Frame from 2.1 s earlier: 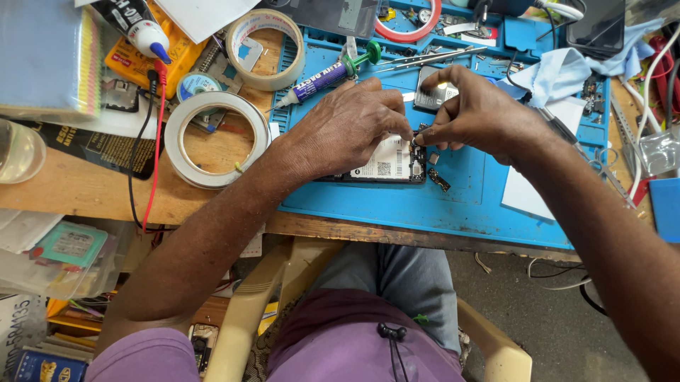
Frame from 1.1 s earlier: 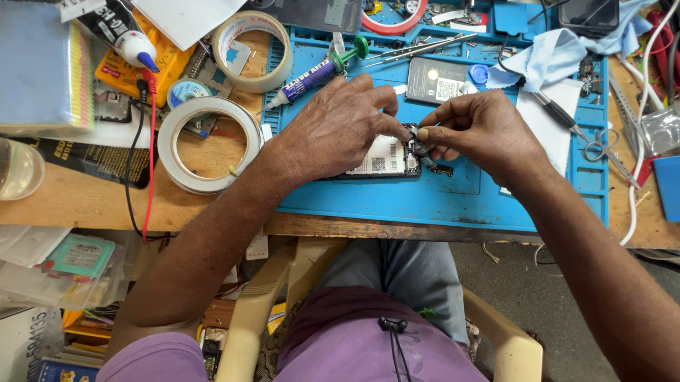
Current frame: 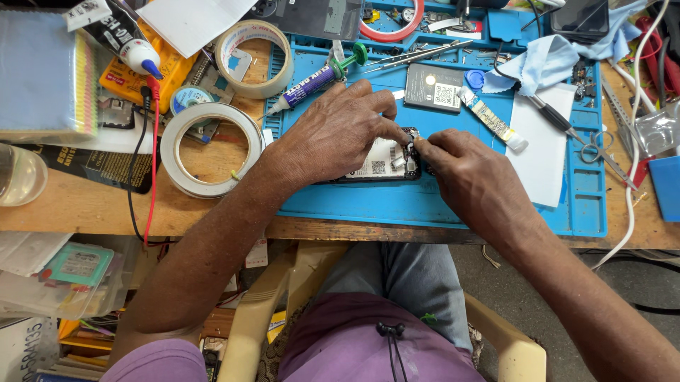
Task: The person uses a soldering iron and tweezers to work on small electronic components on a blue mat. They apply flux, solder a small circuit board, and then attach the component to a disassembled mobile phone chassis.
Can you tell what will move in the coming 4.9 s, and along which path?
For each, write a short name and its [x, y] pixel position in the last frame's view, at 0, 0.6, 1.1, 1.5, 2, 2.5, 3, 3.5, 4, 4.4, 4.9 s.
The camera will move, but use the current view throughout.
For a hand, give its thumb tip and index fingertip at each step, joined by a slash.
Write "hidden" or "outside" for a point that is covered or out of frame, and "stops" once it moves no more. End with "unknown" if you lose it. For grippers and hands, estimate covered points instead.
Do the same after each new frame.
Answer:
left hand: [373, 137]/[403, 144] [374, 137]/[404, 143] [379, 139]/[413, 139] [385, 138]/[415, 137] [387, 134]/[415, 140] [415, 139]/[411, 124] [408, 135]/[404, 127] [411, 126]/[407, 124] [407, 124]/[410, 121] stops
right hand: [442, 164]/[417, 142] [424, 158]/[416, 146] [426, 155]/[419, 146] [434, 168]/[418, 150] [442, 174]/[420, 154] [434, 159]/[431, 148] [425, 150]/[430, 145] [426, 151]/[433, 149] [402, 179]/[413, 163] [401, 173]/[413, 166] [421, 173]/[419, 160]

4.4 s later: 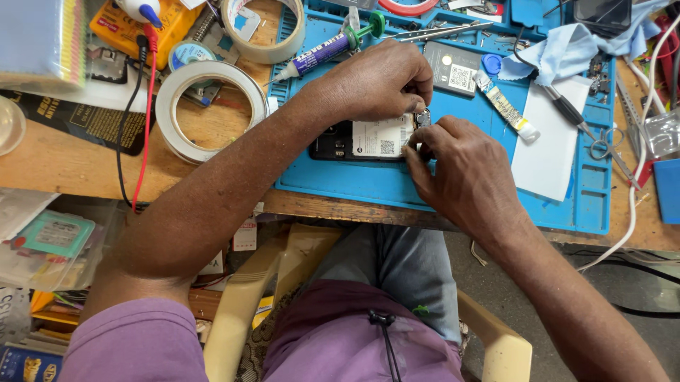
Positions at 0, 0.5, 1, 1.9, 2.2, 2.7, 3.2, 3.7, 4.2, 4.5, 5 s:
left hand: [415, 102]/[419, 100] [418, 100]/[419, 99] [421, 109]/[422, 103] [423, 121]/[418, 108] [423, 122]/[417, 109] [422, 123]/[420, 108] [419, 135]/[418, 108] [412, 137]/[420, 113] [413, 138]/[422, 111] [411, 137]/[421, 110] [394, 171]/[423, 144]
right hand: [409, 152]/[421, 146] [430, 153]/[429, 139] [431, 155]/[424, 140] [429, 157]/[427, 143] [427, 159]/[424, 144] [428, 159]/[427, 146] [426, 158]/[432, 146] [425, 164]/[423, 144] [428, 161]/[420, 146] [426, 162]/[425, 142] [451, 176]/[432, 152]

